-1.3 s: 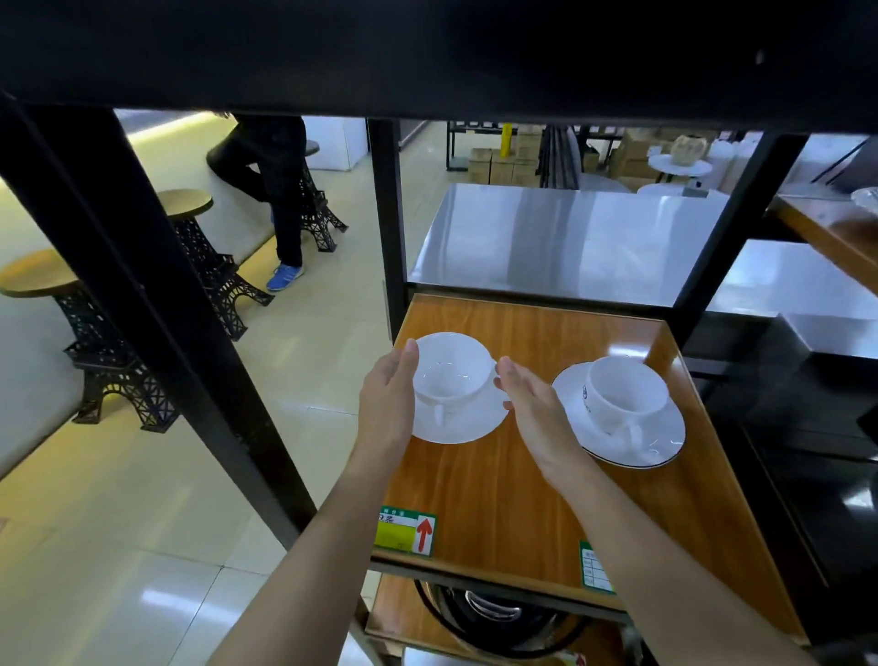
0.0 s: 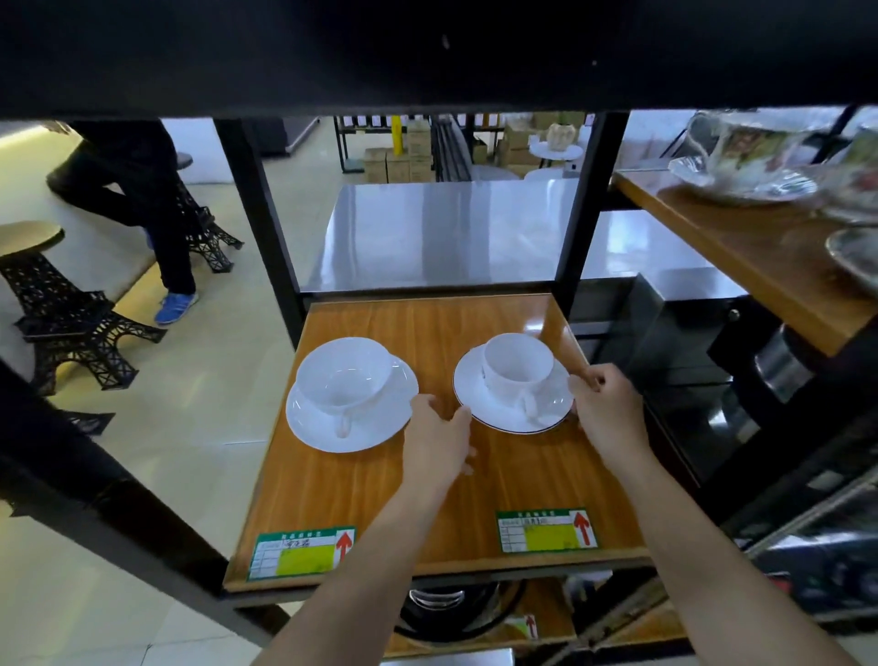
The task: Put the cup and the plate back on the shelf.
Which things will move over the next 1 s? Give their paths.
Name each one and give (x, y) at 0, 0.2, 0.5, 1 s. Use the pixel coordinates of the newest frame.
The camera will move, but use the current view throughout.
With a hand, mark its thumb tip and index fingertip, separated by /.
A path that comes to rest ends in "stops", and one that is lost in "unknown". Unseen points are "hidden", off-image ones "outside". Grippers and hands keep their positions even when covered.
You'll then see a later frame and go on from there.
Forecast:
left hand: (467, 402)/(436, 390) (481, 409)/(455, 398) (481, 410)/(466, 400) (463, 411)/(453, 401)
right hand: (571, 373)/(576, 368) (564, 383)/(575, 377) (558, 390)/(561, 384) (548, 389)/(547, 378)

